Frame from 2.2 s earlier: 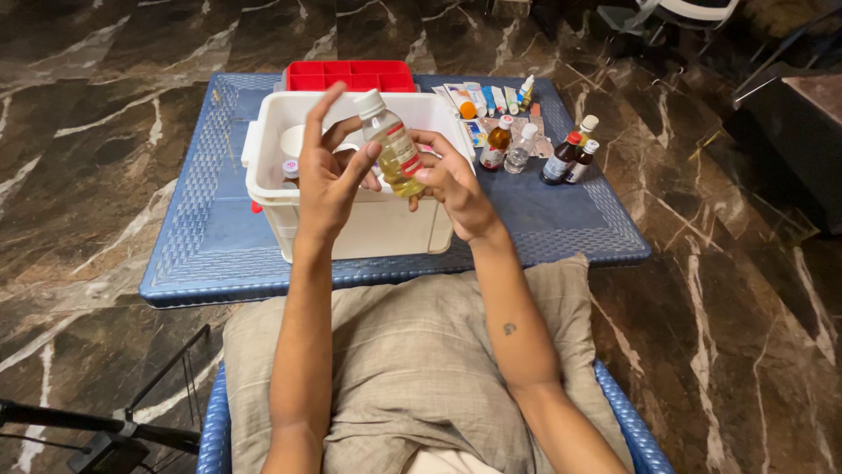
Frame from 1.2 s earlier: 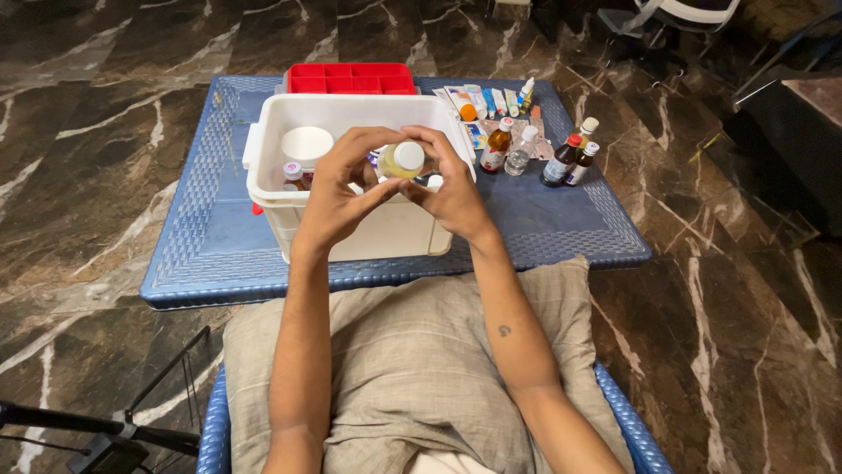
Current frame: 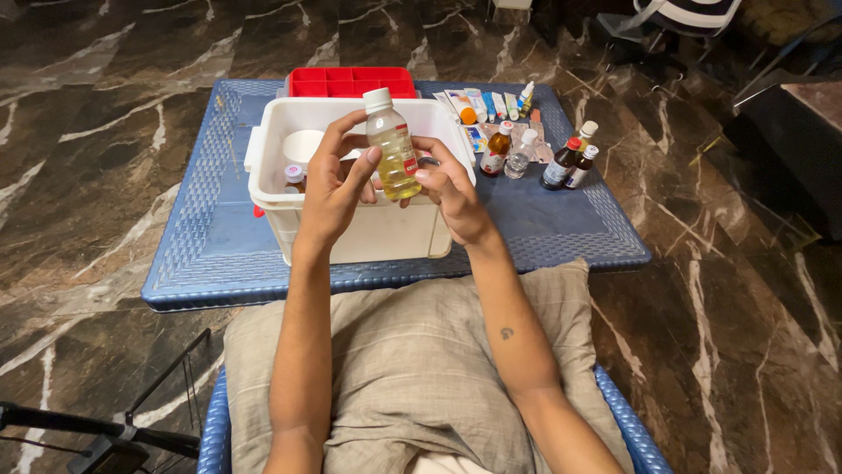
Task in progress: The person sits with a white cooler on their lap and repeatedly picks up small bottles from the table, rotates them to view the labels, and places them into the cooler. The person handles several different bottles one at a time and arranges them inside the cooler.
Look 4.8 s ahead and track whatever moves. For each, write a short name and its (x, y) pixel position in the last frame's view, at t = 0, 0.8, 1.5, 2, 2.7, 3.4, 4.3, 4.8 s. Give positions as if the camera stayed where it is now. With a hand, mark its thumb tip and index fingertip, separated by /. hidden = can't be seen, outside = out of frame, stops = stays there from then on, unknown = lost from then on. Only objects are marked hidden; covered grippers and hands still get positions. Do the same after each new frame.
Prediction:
clear white-capped bottle of yellow liquid: (391, 146) (393, 151) (394, 156) (391, 158) (387, 161) (389, 164) (388, 166) (356, 114)
left hand: (376, 151)/(367, 115) (385, 163)/(376, 125) (386, 168)/(379, 128) (385, 170)/(378, 132) (387, 175)/(377, 139) (388, 180)/(377, 143) (385, 176)/(379, 143) (356, 127)/(351, 94)
right hand: (421, 171)/(400, 144) (417, 176)/(400, 146) (418, 179)/(400, 150) (415, 178)/(398, 149) (413, 179)/(394, 155) (413, 179)/(393, 159) (411, 179)/(400, 144) (379, 119)/(364, 52)

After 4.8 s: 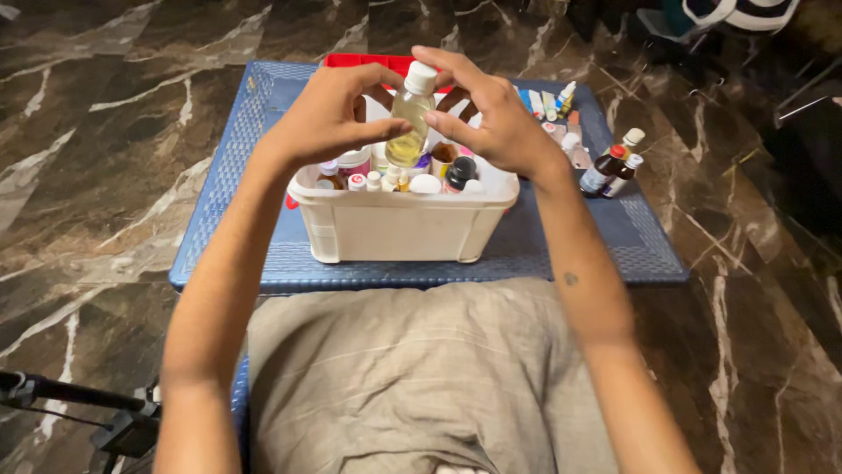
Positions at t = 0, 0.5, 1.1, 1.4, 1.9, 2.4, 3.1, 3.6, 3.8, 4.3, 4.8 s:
clear white-capped bottle of yellow liquid: (410, 118) (388, 106) (396, 117) (398, 116) (387, 140) (385, 161) (385, 184) stops
left hand: (407, 131)/(402, 95) (379, 121)/(377, 85) (388, 133)/(391, 98) (370, 174)/(386, 144) (358, 184)/(367, 161) (354, 181)/(351, 162) (359, 186)/(354, 164) (392, 149)/(379, 142) (412, 143)/(397, 137) (443, 160)/(435, 143) (515, 148)/(495, 143)
right hand: (431, 125)/(423, 51) (402, 109)/(384, 64) (409, 109)/(398, 89) (413, 114)/(400, 96) (395, 151)/(386, 130) (393, 171)/(388, 151) (398, 194)/(393, 166) (405, 169)/(416, 143) (423, 168)/(434, 140) (464, 179)/(476, 156) (531, 174)/(546, 146)

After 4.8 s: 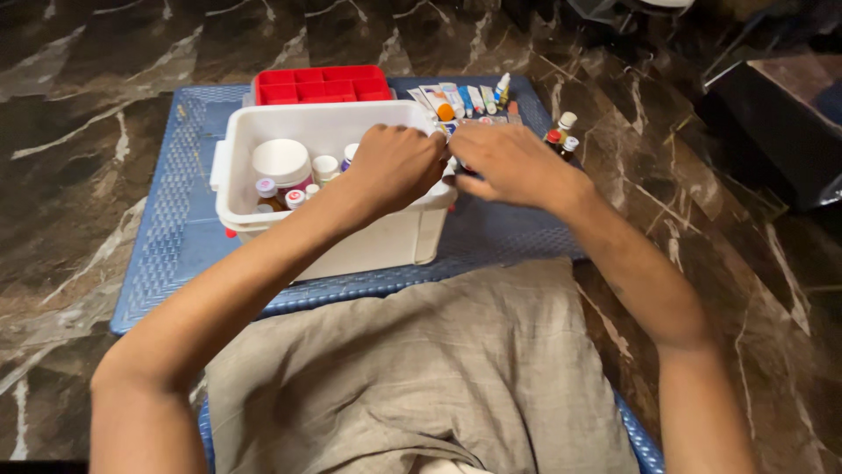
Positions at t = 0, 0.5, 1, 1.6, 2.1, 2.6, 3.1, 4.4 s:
dark syrup bottle with red cap: (551, 142) (551, 142) (551, 142) (543, 152) (541, 157) (542, 160) (566, 99) (357, 144)
left hand: (442, 159)/(424, 157) (548, 132)/(541, 126) (566, 140)/(558, 132) (542, 150)/(540, 133) (535, 165)/(533, 137) (537, 162)/(536, 135) (568, 113)/(561, 106) (348, 163)/(351, 141)
right hand: (459, 182)/(467, 155) (565, 157)/(576, 139) (581, 154)/(582, 139) (552, 151)/(563, 128) (542, 159)/(555, 134) (542, 161)/(550, 147) (578, 96)/(573, 95) (385, 174)/(373, 138)

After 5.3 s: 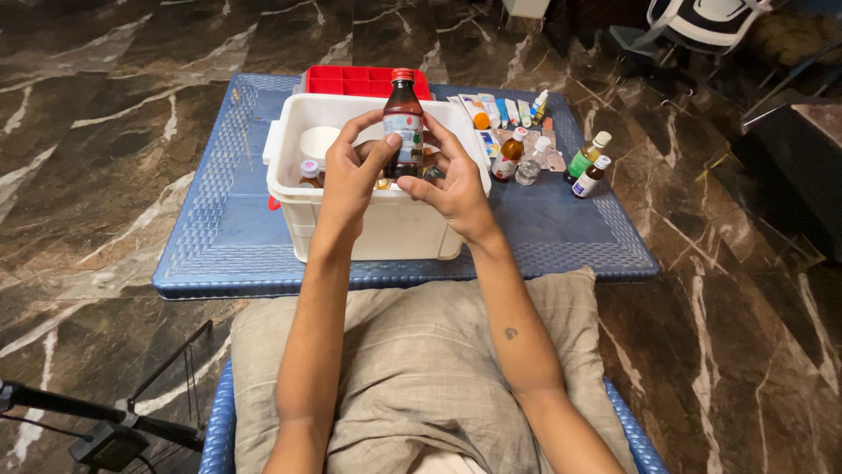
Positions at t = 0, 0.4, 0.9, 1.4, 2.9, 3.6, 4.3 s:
dark syrup bottle with red cap: (403, 126) (406, 128) (416, 129) (421, 125) (422, 128) (416, 126) (409, 126)
left hand: (395, 139)/(387, 113) (380, 133)/(389, 116) (405, 154)/(400, 111) (414, 171)/(396, 105) (421, 186)/(400, 108) (414, 185)/(391, 102) (416, 180)/(382, 101)
right hand: (403, 185)/(423, 117) (409, 183)/(425, 117) (431, 174)/(432, 120) (456, 156)/(425, 124) (453, 167)/(434, 124) (404, 182)/(443, 126) (431, 163)/(434, 130)

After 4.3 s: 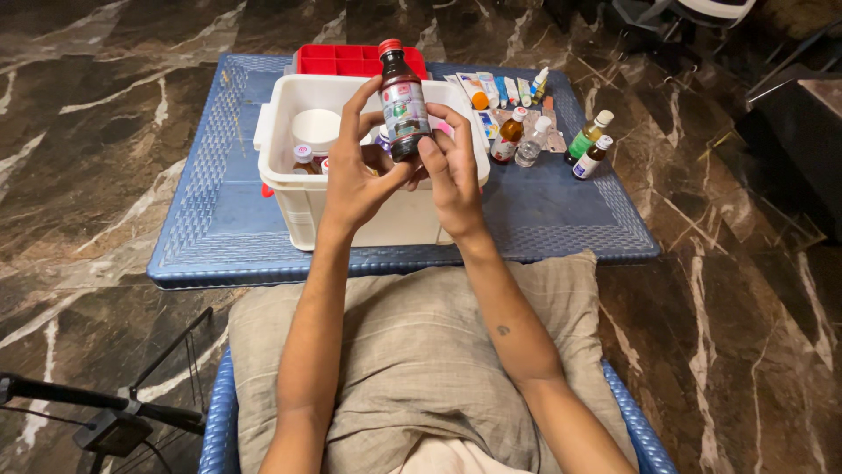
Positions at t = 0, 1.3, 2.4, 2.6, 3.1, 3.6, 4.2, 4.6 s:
right hand: (426, 142)/(429, 107) (416, 144)/(431, 121) (426, 139)/(437, 120) (419, 142)/(443, 112) (396, 158)/(444, 109) (390, 160)/(436, 113) (436, 133)/(415, 127) (460, 120)/(411, 138)

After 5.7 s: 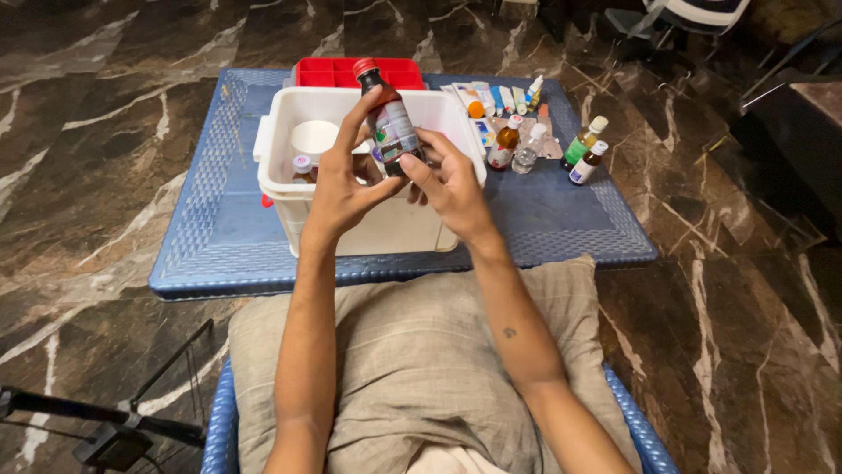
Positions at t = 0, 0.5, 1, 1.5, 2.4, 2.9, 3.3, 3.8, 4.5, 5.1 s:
dark syrup bottle with red cap: (391, 120) (389, 119) (387, 117) (388, 121) (385, 121) (388, 120) (398, 113) (394, 113) (386, 120) (367, 131)
left hand: (401, 180)/(371, 89) (407, 180)/(372, 90) (408, 178)/(370, 89) (407, 182)/(369, 92) (405, 181)/(368, 88) (411, 180)/(367, 87) (415, 181)/(362, 85) (396, 176)/(362, 92) (372, 142)/(358, 95) (363, 142)/(357, 102)
right hand: (406, 160)/(403, 133) (355, 391)/(398, 367) (490, 440)/(496, 412) (457, 446)/(465, 427) (449, 155)/(459, 166) (423, 158)/(419, 147) (420, 157)/(441, 138) (391, 167)/(443, 135) (420, 158)/(417, 146) (398, 179)/(398, 157)

